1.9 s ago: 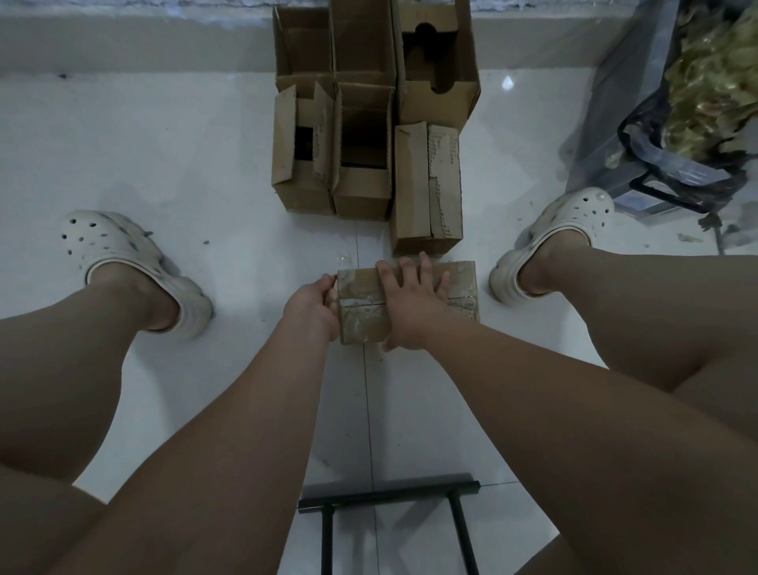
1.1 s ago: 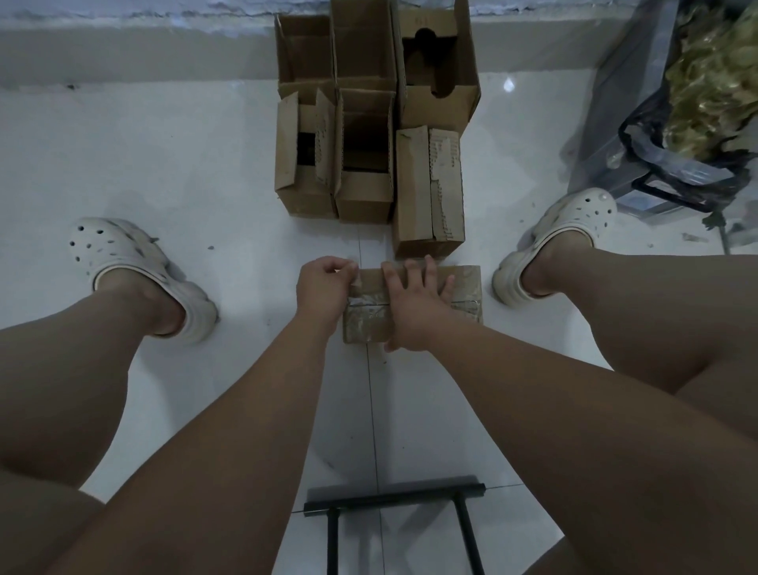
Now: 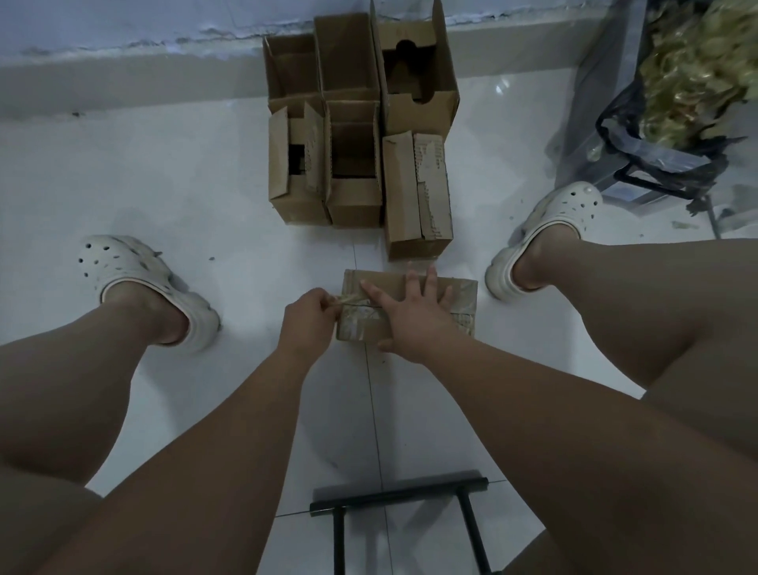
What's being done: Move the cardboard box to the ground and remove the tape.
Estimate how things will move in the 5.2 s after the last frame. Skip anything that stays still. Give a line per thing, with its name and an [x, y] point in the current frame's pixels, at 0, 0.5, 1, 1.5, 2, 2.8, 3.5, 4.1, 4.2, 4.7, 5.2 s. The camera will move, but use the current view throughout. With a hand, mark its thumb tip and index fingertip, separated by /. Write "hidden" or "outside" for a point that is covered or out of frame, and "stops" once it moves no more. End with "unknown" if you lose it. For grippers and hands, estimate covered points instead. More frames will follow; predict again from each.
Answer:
small brown cardboard box: [406, 308] [403, 303] [402, 304] [403, 303] [402, 303] [404, 304] [402, 303] [403, 303] [404, 303] [402, 302] [390, 305]
strip of clear yellowish packing tape: [355, 303] [352, 307] [347, 305] [347, 305] [347, 306] [346, 304] [348, 305] [346, 298] [344, 298] [343, 294] [351, 300]
left hand: [330, 303]/[331, 310] [316, 299]/[327, 296] [324, 327]/[335, 317] [318, 329]/[332, 320] [326, 327]/[331, 327] [322, 332]/[308, 309] [337, 328]/[341, 336] [336, 315]/[336, 330] [333, 312]/[330, 330] [318, 286]/[330, 300] [328, 301]/[332, 303]
right hand: [374, 339]/[364, 276] [370, 336]/[360, 271] [372, 336]/[360, 269] [373, 336]/[361, 269] [373, 336]/[361, 269] [372, 334]/[362, 268] [370, 335]/[361, 268] [370, 331]/[361, 266] [371, 332]/[361, 266] [369, 333]/[364, 260] [376, 337]/[381, 277]

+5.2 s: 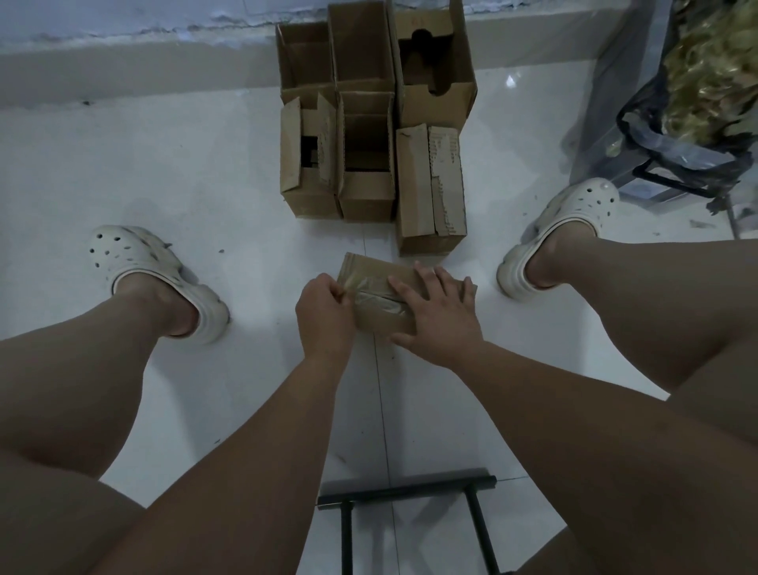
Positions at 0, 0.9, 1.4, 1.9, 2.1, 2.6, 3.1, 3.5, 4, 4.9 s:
small brown cardboard box: [400, 300] [375, 286] [383, 294] [391, 298] [386, 298] [347, 300] stops
strip of clear yellowish packing tape: [361, 294] [415, 297] [411, 294] [460, 291] [478, 287] [479, 289] [436, 265] [408, 248] [399, 248] [457, 283]
left hand: [338, 294]/[342, 297] [403, 314]/[409, 319] [324, 251]/[337, 238] [414, 325]/[411, 283] [420, 330]/[402, 277] [393, 322]/[365, 261] [391, 321]/[368, 257] [395, 325]/[370, 260] stops
right hand: [386, 332]/[392, 272] [383, 304]/[384, 259] [396, 298]/[405, 270] [428, 296]/[459, 283] [450, 286]/[451, 283] [441, 300]/[438, 280] [389, 283]/[408, 298] [382, 290]/[413, 300] [425, 285]/[426, 291] [409, 278]/[425, 285]

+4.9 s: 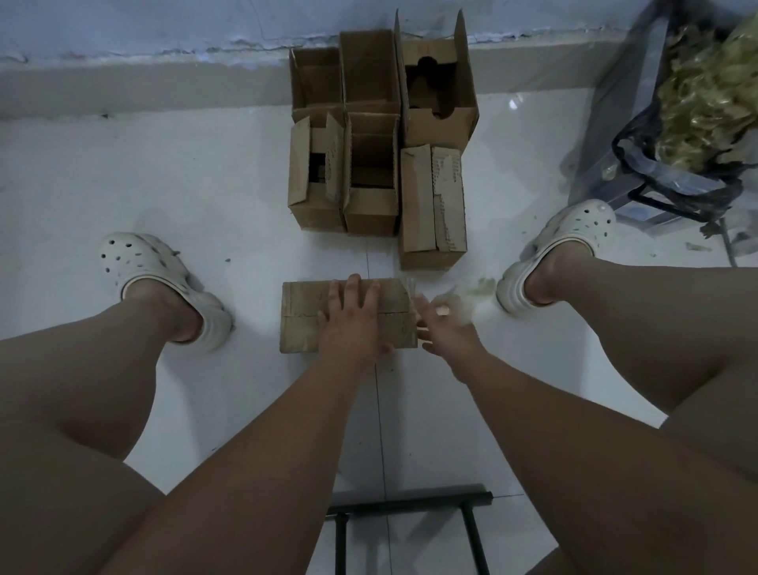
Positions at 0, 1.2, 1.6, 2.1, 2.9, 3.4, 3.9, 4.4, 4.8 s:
strip of clear yellowish packing tape: [456, 299] [424, 299] [430, 305] stops
left hand: [390, 342]/[372, 277] [391, 341]/[371, 276] [390, 341]/[371, 277] [391, 341]/[370, 276] [396, 345]/[375, 281] [399, 349]/[380, 284] [400, 351]/[384, 286] [398, 350]/[382, 285] [398, 344]/[380, 280]
right hand: [410, 293]/[425, 299] [414, 337]/[423, 344] [412, 328]/[417, 334] [411, 336]/[409, 353] [416, 341]/[419, 354] [416, 348]/[416, 356] [441, 354]/[439, 355] [433, 347]/[424, 337] [422, 347]/[418, 345]

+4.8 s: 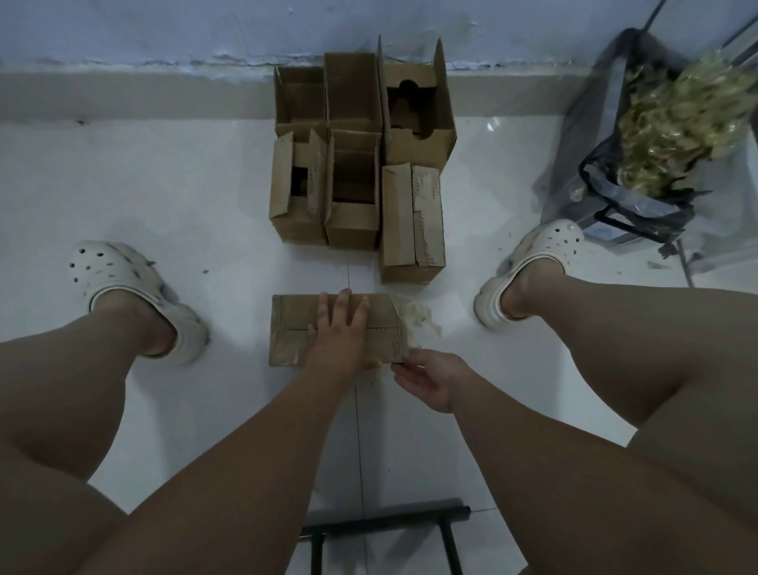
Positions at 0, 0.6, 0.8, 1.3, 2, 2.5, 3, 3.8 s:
strip of clear yellowish packing tape: [415, 319] [412, 315] [417, 314] [418, 305] [410, 271] [406, 275] [394, 275] [440, 287]
right hand: [401, 359]/[398, 358] [411, 350]/[409, 355] [425, 330]/[420, 339] [386, 325]/[397, 316] [386, 293]/[396, 283] [406, 299]/[399, 281] [403, 288]/[410, 300] [408, 291]/[399, 309]

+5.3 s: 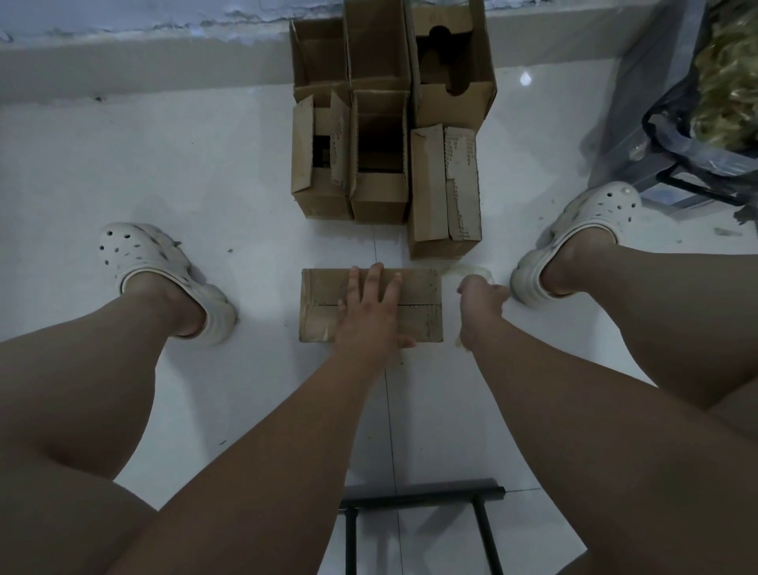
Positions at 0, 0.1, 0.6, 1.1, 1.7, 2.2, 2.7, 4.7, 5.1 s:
small brown cardboard box: [371, 305] [372, 304] [373, 304] [373, 304] [373, 306] [374, 308] [372, 311] [521, 208] [471, 200]
strip of clear yellowish packing tape: [470, 279] [459, 317] [455, 279] [454, 283] hidden hidden [483, 193] hidden hidden
left hand: [412, 335]/[394, 269] [412, 335]/[394, 269] [416, 335]/[396, 269] [415, 335]/[395, 269] [414, 340]/[398, 269] [424, 337]/[411, 251] [413, 330]/[407, 298] [451, 177]/[454, 169] [406, 168]/[401, 161]
right hand: [466, 288]/[478, 286] [449, 279]/[457, 285] [473, 268]/[471, 268] [454, 249]/[459, 250] [480, 248]/[473, 266] [476, 247]/[459, 243] [476, 195]/[482, 178] [661, 93]/[667, 97] [557, 123]/[552, 147]

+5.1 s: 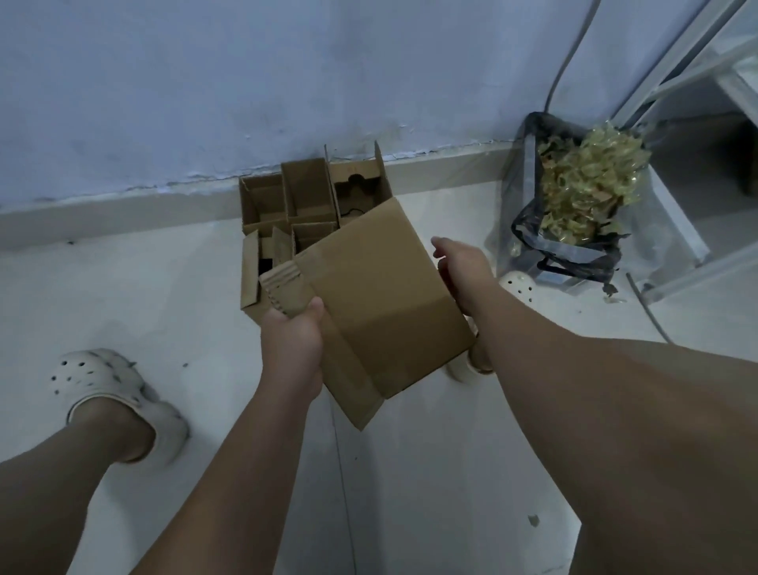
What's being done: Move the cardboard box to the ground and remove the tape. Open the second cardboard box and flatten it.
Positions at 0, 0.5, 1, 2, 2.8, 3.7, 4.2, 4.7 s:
small brown cardboard box: [370, 308] [339, 346] [338, 361] [335, 353] [286, 299] [280, 316] [291, 257] [313, 260]
left hand: [313, 291]/[311, 285] [287, 308]/[294, 279] [264, 329]/[297, 351] [253, 341]/[265, 317] [146, 295]/[150, 289] [128, 292]/[161, 281] [164, 303]/[251, 292] [260, 318]/[272, 299]
right hand: [432, 242]/[432, 259] [393, 265]/[376, 294] [424, 256]/[380, 295] [379, 273]/[380, 293] [443, 260]/[401, 264] [403, 319]/[383, 311] [417, 324]/[399, 304] [414, 328]/[402, 310]

